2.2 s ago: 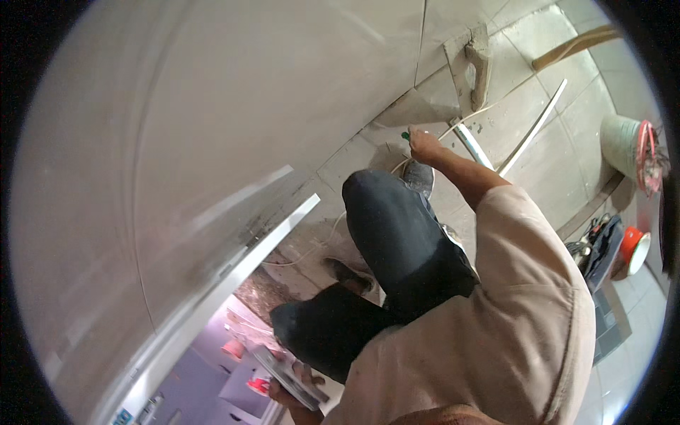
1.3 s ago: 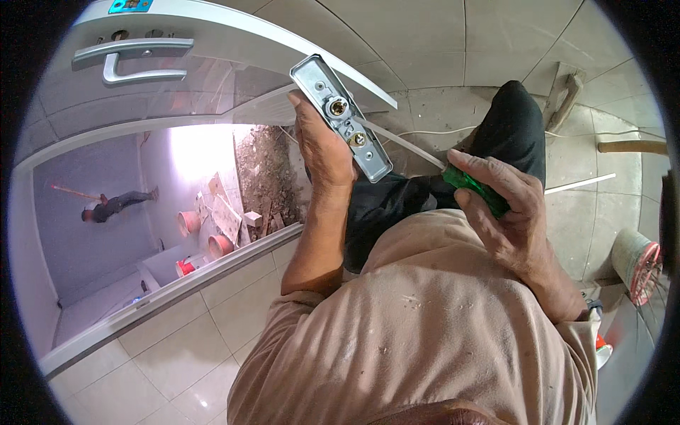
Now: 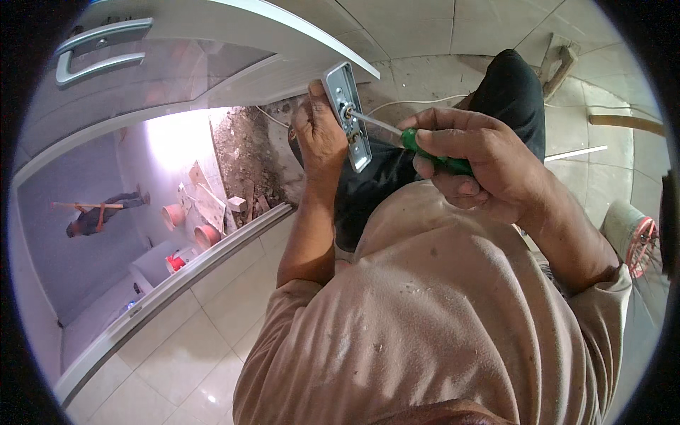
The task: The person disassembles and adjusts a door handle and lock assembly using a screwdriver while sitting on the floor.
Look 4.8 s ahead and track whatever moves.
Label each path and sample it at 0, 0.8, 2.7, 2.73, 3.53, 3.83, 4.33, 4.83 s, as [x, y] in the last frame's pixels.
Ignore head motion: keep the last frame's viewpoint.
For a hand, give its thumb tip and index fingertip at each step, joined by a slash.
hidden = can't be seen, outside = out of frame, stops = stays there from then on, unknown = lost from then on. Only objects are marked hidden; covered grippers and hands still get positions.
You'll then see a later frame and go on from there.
green-handled screwdriver: [410, 139] [359, 135] [286, 150] [287, 148] [297, 147] [295, 145] [289, 148] [299, 144]
silver door handle with backplate: [348, 118] [363, 148] [360, 136] [359, 136] [357, 134] [356, 130] [355, 122] [354, 117]
left hand: [321, 89]/[337, 98] [330, 117]/[362, 127] [322, 117]/[355, 111] [321, 117]/[355, 112] [315, 118]/[347, 110] [314, 113]/[348, 105] [311, 102]/[345, 95] [307, 101]/[345, 89]
right hand: [427, 138]/[406, 132] [362, 130]/[353, 114] [288, 148]/[254, 138] [291, 145]/[257, 136] [306, 148]/[271, 130] [306, 141]/[267, 128] [296, 141]/[251, 121] [305, 131]/[255, 107]

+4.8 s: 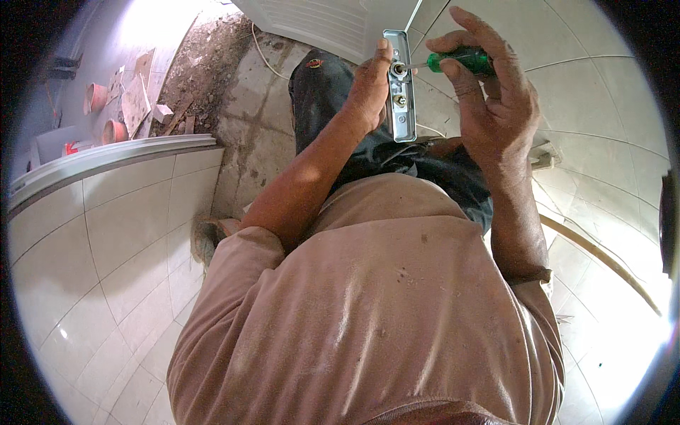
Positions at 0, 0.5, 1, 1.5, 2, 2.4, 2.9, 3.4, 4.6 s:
green-handled screwdriver: [439, 63] [519, 89] [463, 98] [485, 105] [481, 115] [474, 121] [487, 124] [496, 135] [489, 144]
silver door handle with backplate: [399, 86] [405, 85] [416, 86] [442, 92] [435, 99] [423, 105] [426, 112] [435, 120] [447, 124]
left hand: [381, 42]/[406, 61] [377, 40]/[417, 61] [412, 42]/[434, 47] [416, 47]/[450, 49] [425, 53]/[449, 59] [414, 66]/[439, 81] [424, 71]/[444, 82] [441, 79]/[455, 101] [451, 90]/[467, 102]
right hand: [450, 61]/[458, 12] [487, 66]/[490, 65] [430, 97]/[437, 87] [454, 96]/[456, 97] [458, 99]/[452, 102] [450, 105]/[454, 107] [464, 114]/[466, 109] [475, 129]/[473, 106] [475, 126]/[480, 109]

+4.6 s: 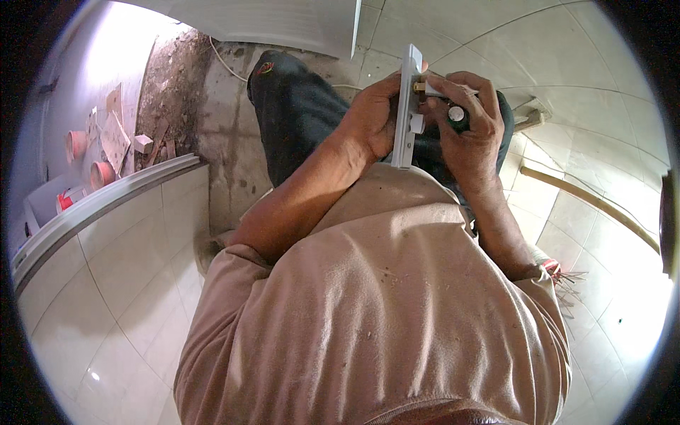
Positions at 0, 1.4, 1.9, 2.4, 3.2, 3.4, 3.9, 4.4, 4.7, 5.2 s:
green-handled screwdriver: [458, 120] [443, 116] [428, 117] [417, 118] [463, 132] [459, 131] [448, 135] [526, 120] [512, 129] [471, 126]
silver door handle with backplate: [408, 106] [408, 121] [407, 122] [408, 125] [421, 128] [428, 127] [428, 129] [377, 98] stops
left hand: [406, 67]/[427, 75] [395, 87]/[410, 86] [410, 109]/[415, 94] [390, 83]/[407, 88] [413, 89]/[409, 98] [421, 93]/[411, 104] [420, 95]/[412, 107] [343, 81]/[345, 82] [333, 78]/[340, 73] [342, 76]/[349, 77]
right hand: [440, 102]/[441, 83] [409, 114]/[422, 91] [409, 114]/[405, 96] [404, 118]/[401, 103] [433, 125]/[441, 116] [439, 125]/[443, 116] [445, 123]/[443, 112] [510, 114]/[523, 104] [536, 174]/[542, 128] [481, 168]/[504, 127]

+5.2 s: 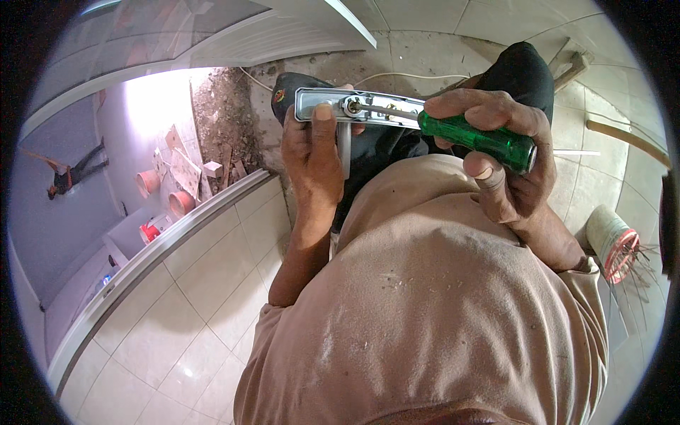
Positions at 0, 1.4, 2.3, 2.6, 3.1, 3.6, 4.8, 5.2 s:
green-handled screwdriver: [441, 125] [400, 125] [393, 117] [391, 118] [393, 121] [358, 126] [343, 127] [328, 124]
silver door handle with backplate: [364, 108] [346, 113] [338, 108] [340, 103] [343, 102] [314, 115] [298, 119] [299, 116]
left hand: [320, 104]/[336, 95] [335, 111]/[324, 107] [332, 102]/[317, 92] [335, 96]/[318, 87] [333, 97]/[323, 91] [298, 111]/[288, 104] [283, 117]/[277, 120] [281, 114]/[277, 117]
right hand: [467, 172]/[486, 111] [417, 136]/[420, 120] [400, 130]/[402, 108] [402, 118]/[402, 101] [396, 127]/[400, 116] [369, 133]/[367, 121] [353, 135]/[347, 113] [345, 138]/[341, 123]

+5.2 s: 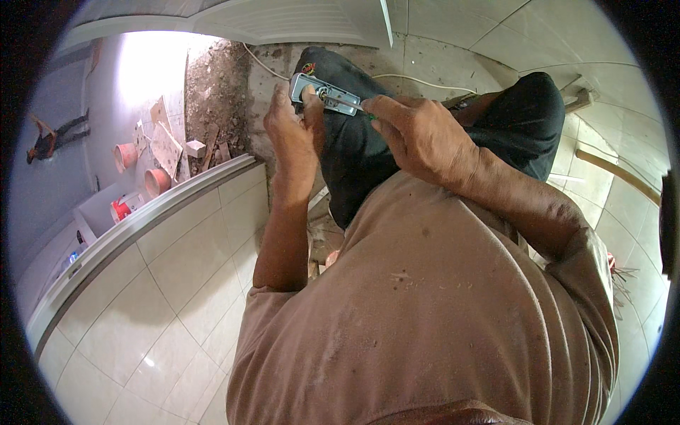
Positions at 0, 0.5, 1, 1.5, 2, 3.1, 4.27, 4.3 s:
green-handled screwdriver: [363, 108] [375, 104] [467, 76] [496, 113] [512, 92] [539, 114] [545, 65] [542, 64]
silver door handle with backplate: [327, 96] [332, 89] [367, 53] [395, 56] [392, 44] [474, 41] stops
left hand: [310, 89]/[302, 92] [311, 79]/[305, 77] [314, 34]/[320, 25] [353, 40]/[377, 23] [408, 55]/[412, 24] [494, 115]/[452, 19] [491, 110]/[460, 23] [488, 109]/[457, 24]
right hand: [379, 127]/[376, 110] [384, 108]/[378, 97] [435, 77]/[426, 84] [455, 104]/[455, 92] [456, 94]/[458, 63] [488, 89]/[496, 70] [510, 42]/[493, 22] [507, 42]/[491, 22]

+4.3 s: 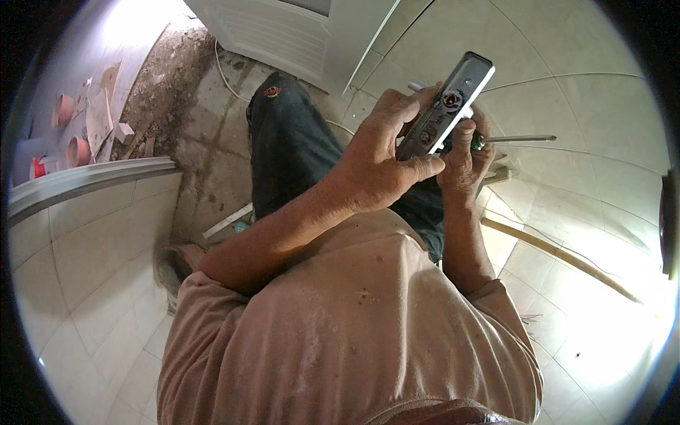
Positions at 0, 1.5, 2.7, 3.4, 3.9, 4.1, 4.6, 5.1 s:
green-handled screwdriver: [486, 140] [436, 136] [439, 135] [458, 140] [422, 161] [402, 168] [386, 156] [374, 147]
silver door handle with backplate: [445, 110] [402, 101] [383, 99] [381, 103] [335, 110] [316, 111] stops
left hand: [439, 164]/[437, 96] [391, 111]/[403, 81] [359, 90]/[382, 106] [374, 99]/[385, 109] [359, 111]/[337, 79] [340, 110]/[327, 81] [337, 111]/[324, 84] [319, 119]/[319, 99]
right hand: [466, 119]/[457, 101] [410, 130]/[401, 137] [418, 127]/[430, 117] [435, 134]/[449, 116] [428, 181]/[430, 152] [408, 188]/[413, 163] [391, 178]/[394, 150] [382, 163]/[383, 153]

